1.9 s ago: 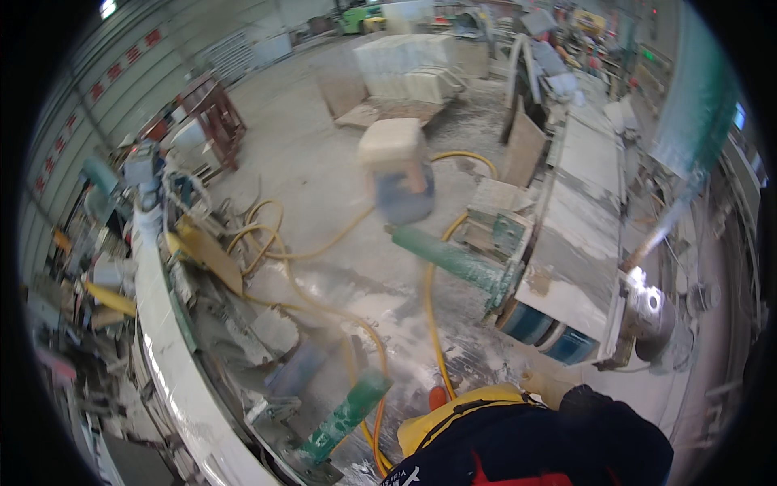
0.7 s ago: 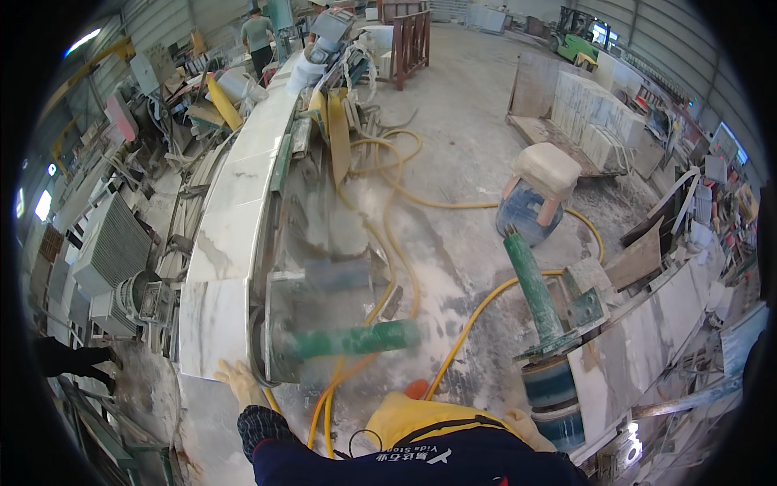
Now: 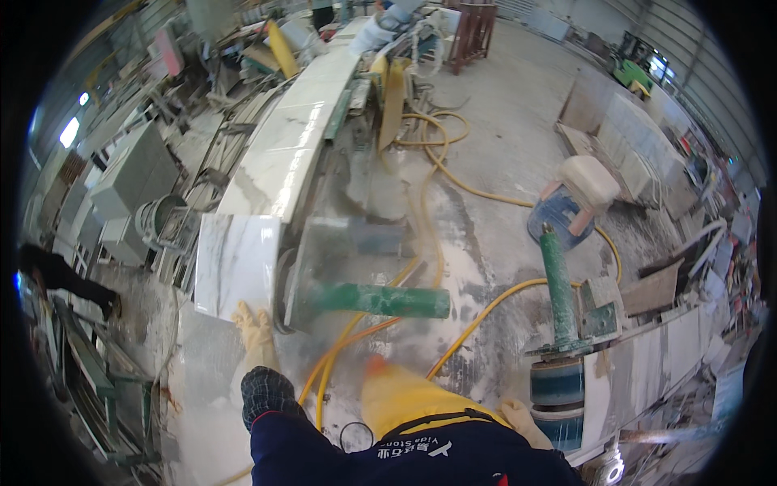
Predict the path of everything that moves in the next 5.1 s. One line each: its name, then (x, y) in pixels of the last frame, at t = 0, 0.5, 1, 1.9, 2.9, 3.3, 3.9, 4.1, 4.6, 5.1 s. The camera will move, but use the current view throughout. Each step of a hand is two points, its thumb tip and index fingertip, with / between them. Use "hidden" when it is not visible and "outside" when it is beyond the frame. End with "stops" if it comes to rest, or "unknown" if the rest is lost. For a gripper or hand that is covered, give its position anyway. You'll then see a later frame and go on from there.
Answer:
white marble tile with grey veins: (237, 269) (249, 273) (254, 277) (272, 272) (545, 419) (537, 420) (547, 408) stops
left hand: (261, 313)/(239, 302) (277, 327)/(253, 311) (273, 335)/(253, 321) (247, 293)/(257, 281) (550, 366)/(532, 366) (544, 367)/(528, 370) (557, 358)/(543, 358) (559, 359)/(544, 362) (554, 357)/(540, 356) (530, 361)/(513, 365)
right hand: (500, 406)/(501, 399) (363, 279)/(361, 270) (276, 250)/(281, 247) (345, 313)/(339, 312) (503, 474)/(490, 473) (502, 472)/(490, 470) (519, 459)/(507, 457) (518, 459)/(507, 457) (527, 460)/(514, 454) (544, 455)/(546, 460)

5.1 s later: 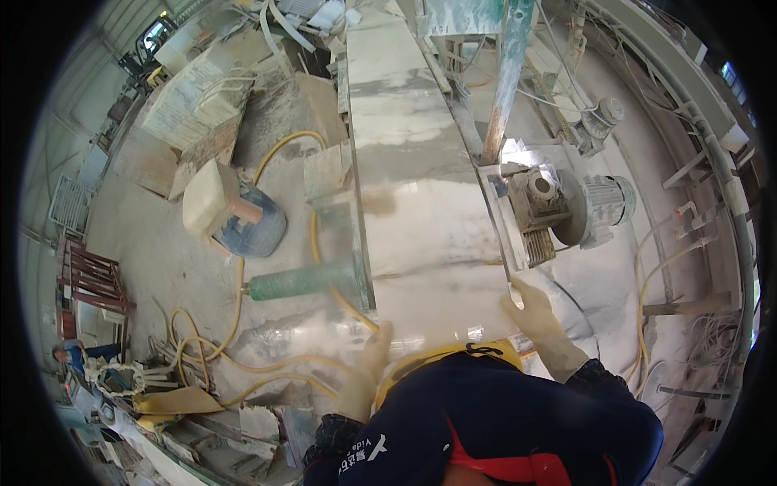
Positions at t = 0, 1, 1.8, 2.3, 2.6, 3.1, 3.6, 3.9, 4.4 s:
white marble tile with grey veins: (442, 289) (439, 280) (434, 239) (435, 237) (436, 236) (436, 235) (436, 232) stops
left hand: (385, 323)/(393, 327) (377, 342)/(385, 337) (402, 434)/(402, 431) (387, 431)/(391, 427) (386, 431)/(388, 425) (392, 428)/(395, 422) (394, 423)/(394, 420) stops
right hand: (500, 301)/(508, 283) (414, 239)/(417, 202) (418, 204)/(417, 175) (415, 201)/(415, 172) unknown

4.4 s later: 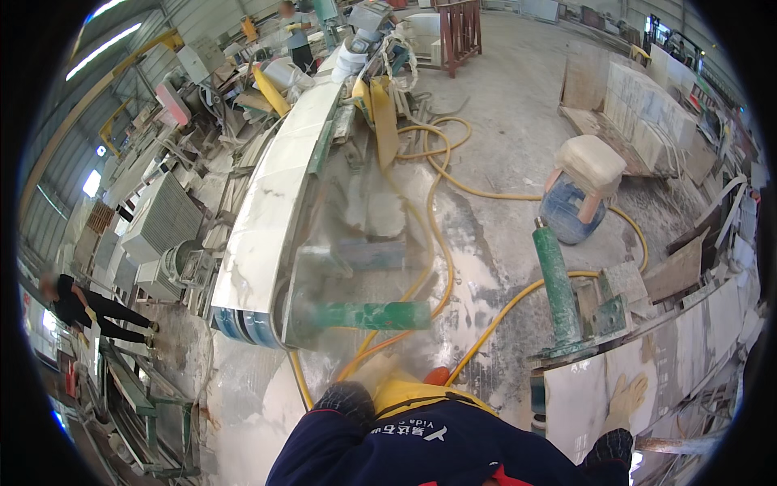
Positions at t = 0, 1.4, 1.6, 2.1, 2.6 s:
left hand: (397, 358)/(397, 359) (406, 352)/(405, 352) (406, 352)/(405, 355) (410, 360)/(410, 363) (380, 380)/(379, 378)

